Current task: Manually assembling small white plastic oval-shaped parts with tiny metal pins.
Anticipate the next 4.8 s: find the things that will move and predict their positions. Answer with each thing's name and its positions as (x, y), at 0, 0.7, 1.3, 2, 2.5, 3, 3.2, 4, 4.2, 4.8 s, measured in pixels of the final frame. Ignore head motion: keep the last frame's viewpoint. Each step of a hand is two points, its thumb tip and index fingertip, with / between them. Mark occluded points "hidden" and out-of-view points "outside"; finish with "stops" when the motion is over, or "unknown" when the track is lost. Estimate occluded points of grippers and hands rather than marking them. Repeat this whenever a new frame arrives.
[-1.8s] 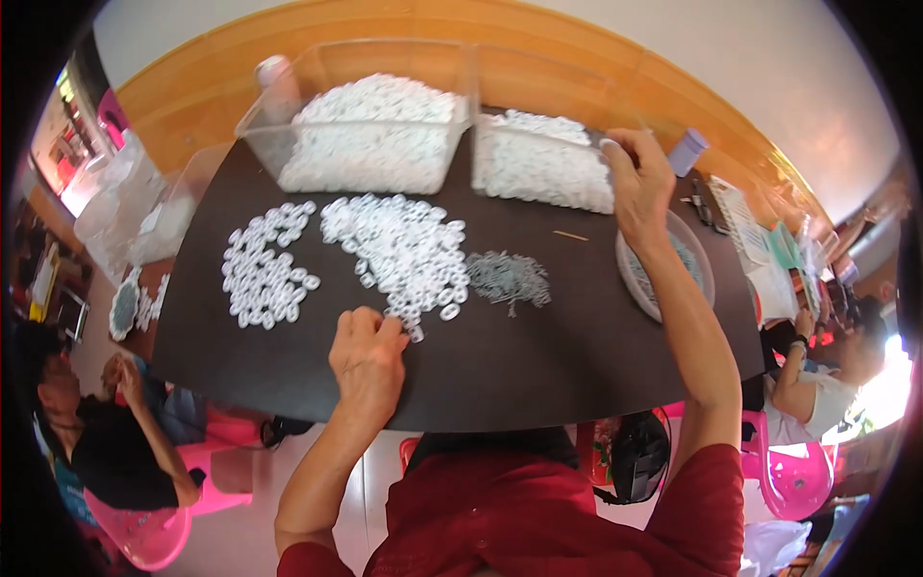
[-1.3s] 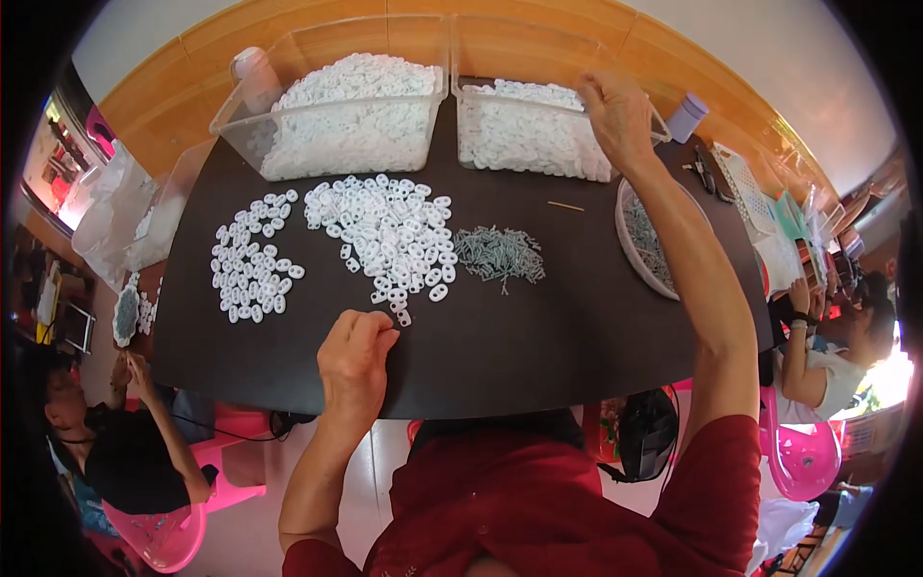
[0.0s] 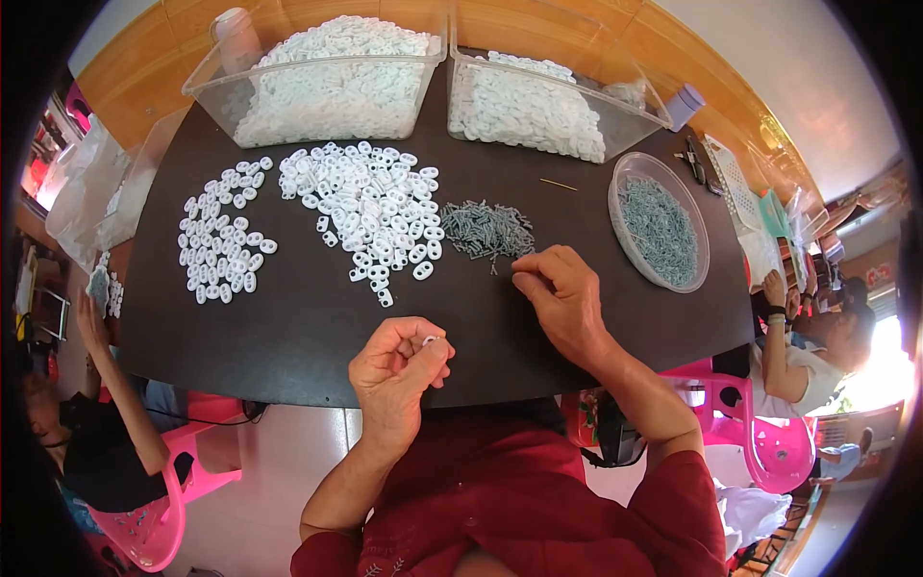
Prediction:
tiny gray metal spring pin: hidden hidden hidden hidden hidden (462, 296) (453, 318) (438, 326) stops
left hand: (439, 342)/(436, 335) (442, 343)/(439, 336) (443, 347)/(440, 335) (444, 347)/(440, 338) (444, 347)/(440, 338) (435, 330)/(432, 318) (439, 330)/(435, 318) (429, 335)/(429, 318) stops
right hand: (519, 277)/(519, 270) (510, 261)/(505, 255) (501, 272)/(494, 266) (483, 276)/(488, 274) (487, 263)/(486, 248) (471, 301)/(465, 287) (463, 318)/(457, 307) (453, 317)/(456, 313) (448, 321)/(448, 318) (447, 327)/(450, 326)

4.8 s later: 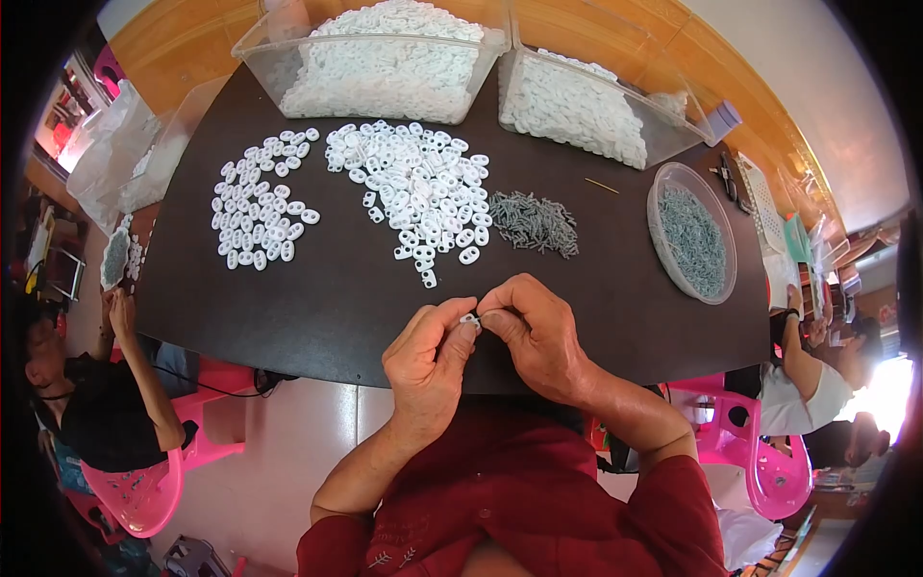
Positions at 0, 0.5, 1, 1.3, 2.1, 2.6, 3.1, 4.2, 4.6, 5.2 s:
white two-hole plastic insert: (469, 320) (465, 323) (468, 327) (466, 324) (466, 326) (444, 323) (445, 320) (471, 330) (473, 331) (458, 322)
tiny gray metal spring pin: (477, 317) hidden hidden hidden hidden (455, 317) (455, 314) (483, 327) (484, 330) (467, 317)
white oval plastic shell: (469, 255) (469, 255) (469, 255) (469, 255) (469, 255) (466, 259) (477, 282) (483, 290) (480, 297) (480, 300)
left hand: (473, 325)/(471, 305) (471, 324)/(468, 299) (473, 329)/(470, 297) (472, 326)/(463, 292) (469, 332)/(460, 296) (445, 328)/(437, 294) (445, 324)/(438, 293) (472, 330)/(473, 304) (474, 335)/(476, 311) (459, 324)/(456, 297)
right hand: (489, 313)/(493, 312) (484, 319)/(487, 316) (484, 324)/(487, 321) (484, 321)/(483, 319) (484, 328)/(484, 322) (494, 260)/(472, 252) (487, 284)/(485, 271) (490, 287)/(484, 273) (485, 301)/(481, 280) (491, 295)/(481, 283)

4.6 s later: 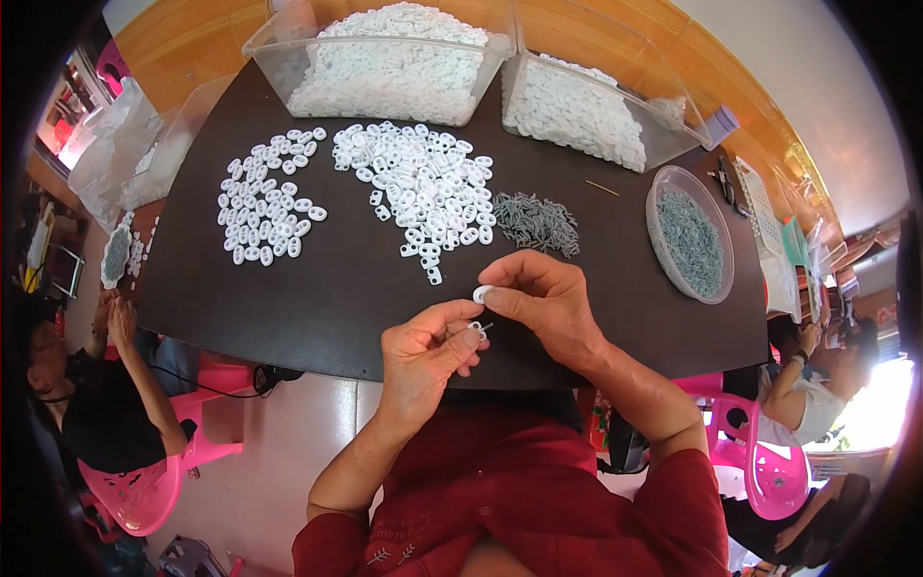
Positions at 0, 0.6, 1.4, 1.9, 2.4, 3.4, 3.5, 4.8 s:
white two-hole plastic insert: (476, 327) (462, 318) (458, 321) (463, 318) (464, 314) (470, 316) (471, 316) (466, 327)
tiny gray metal spring pin: (487, 326) (470, 314) hidden hidden hidden hidden hidden hidden
white oval plastic shell: (483, 294) (483, 296) (471, 305) (468, 309) (468, 305) (473, 309) (473, 309) (467, 320)
left hand: (478, 331)/(479, 307) (463, 320)/(460, 293) (458, 324)/(452, 294) (464, 322)/(458, 292) (459, 316)/(457, 288) (462, 319)/(463, 292) (461, 319)/(462, 293) (462, 336)/(459, 302)
right hand: (488, 298)/(484, 278) (494, 292)/(484, 281) (484, 303)/(476, 289) (482, 313)/(476, 298) (478, 329)/(475, 293) (483, 322)/(481, 294) (483, 322)/(481, 293) (476, 329)/(479, 304)

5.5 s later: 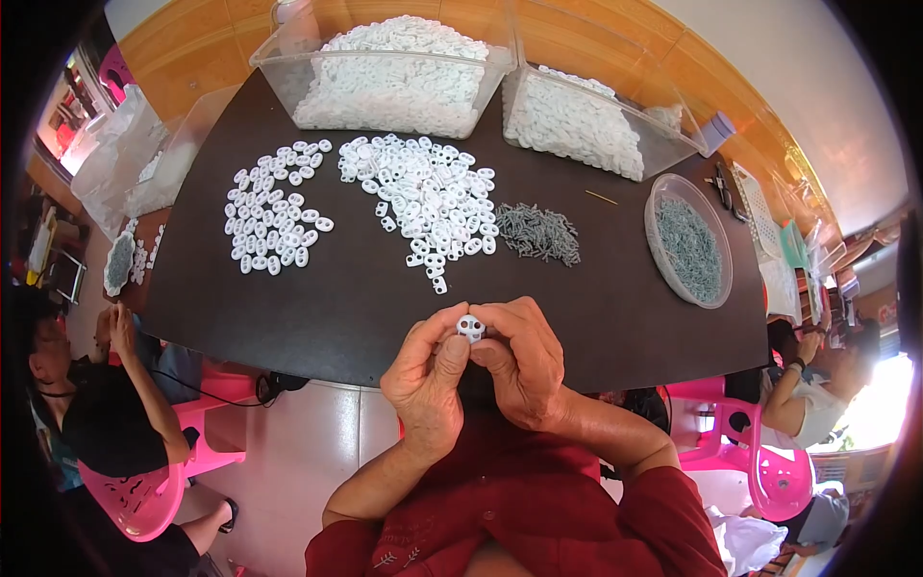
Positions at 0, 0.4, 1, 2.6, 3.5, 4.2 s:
white two-hole plastic insert: (470, 333) (468, 334) (463, 342) (456, 358) (459, 356) hidden
white oval plastic shell: (470, 326) (469, 328) (463, 336) (456, 351) (459, 352) (649, 113)
left hand: (462, 339)/(456, 309) (458, 345)/(457, 314) (453, 351)/(452, 322) (442, 362)/(442, 339) (449, 359)/(450, 342) (447, 298)/(445, 288)
right hand: (475, 337)/(479, 308) (473, 336)/(478, 311) (467, 345)/(472, 316) (453, 365)/(463, 332) (461, 352)/(465, 333) (654, 116)/(656, 106)

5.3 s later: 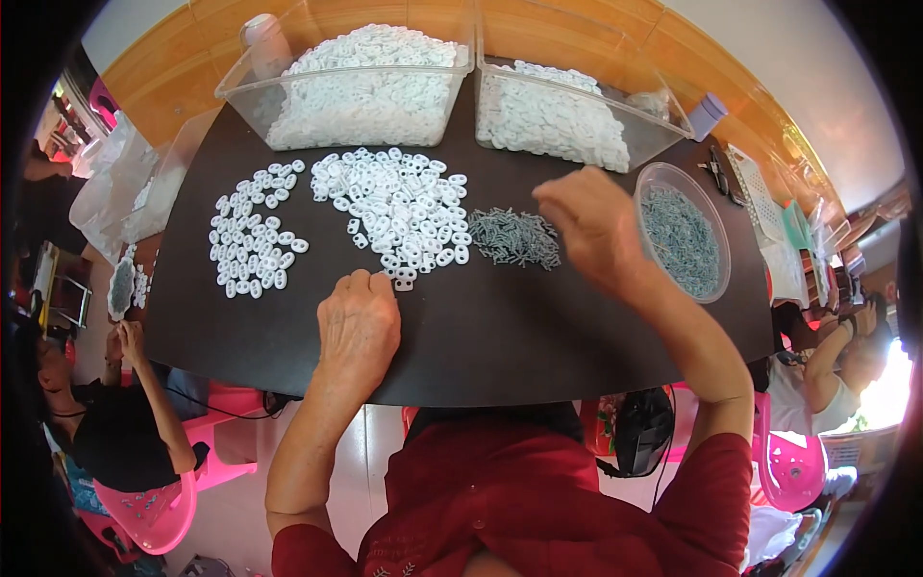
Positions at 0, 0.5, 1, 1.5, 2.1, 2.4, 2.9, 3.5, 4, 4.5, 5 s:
white two-hole plastic insert: hidden (443, 316) (430, 318) hidden hidden hidden hidden (367, 404) (416, 338) (420, 341) hidden
left hand: (386, 299)/(379, 299) (443, 316)/(437, 317) (439, 319)/(442, 310) (369, 519)/(368, 515) (372, 530)/(372, 526) (375, 531)/(375, 528) (377, 528)/(378, 524) (391, 411)/(379, 393) (435, 344)/(426, 331) (442, 347)/(436, 334) unknown
right hand: (549, 203)/(546, 193) (539, 269)/(523, 259) (529, 282)/(520, 271) (540, 285)/(536, 275) (528, 278)/(527, 271) (521, 271)/(525, 265) (520, 272)/(524, 270) (525, 264)/(527, 261) (521, 274)/(520, 268) (530, 266)/(522, 264) (529, 268)/(522, 263)

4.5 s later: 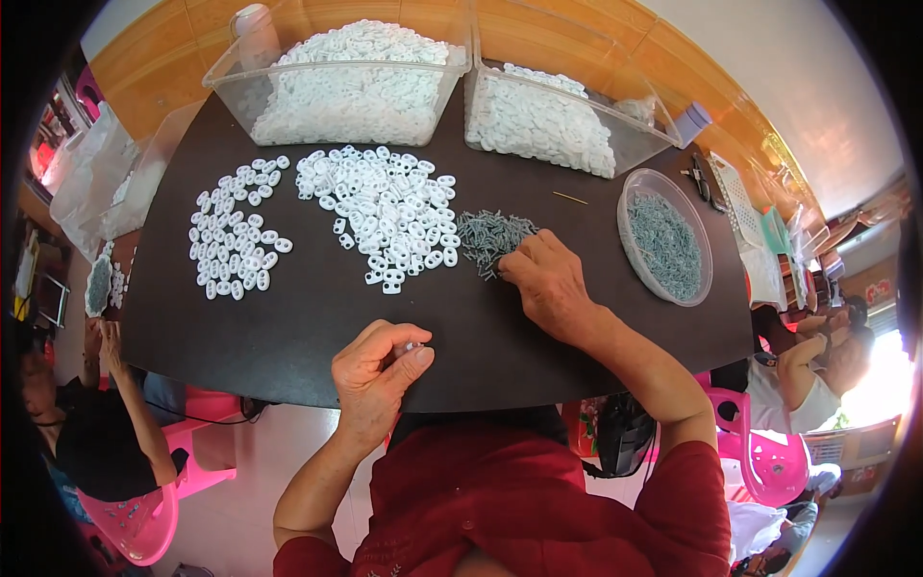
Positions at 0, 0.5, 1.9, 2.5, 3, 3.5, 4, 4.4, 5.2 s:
white two-hole plastic insert: (411, 346) hidden (428, 330) (432, 334) (434, 339) (415, 333) stops
tiny gray metal spring pin: hidden hidden (458, 316) (443, 333) (435, 330) (426, 327) stops
white oval plastic shell: (450, 257) (450, 257) (450, 257) (450, 257) (450, 257) (450, 257) (444, 272) (442, 293) (428, 311)
right hand: (517, 270)/(510, 268) (517, 271)/(510, 267) (467, 322)/(465, 310) (450, 339)/(451, 322) (447, 338)/(449, 322) (476, 263)/(468, 250) (470, 272)/(459, 272) (449, 284)/(451, 290) (437, 304)/(429, 304)

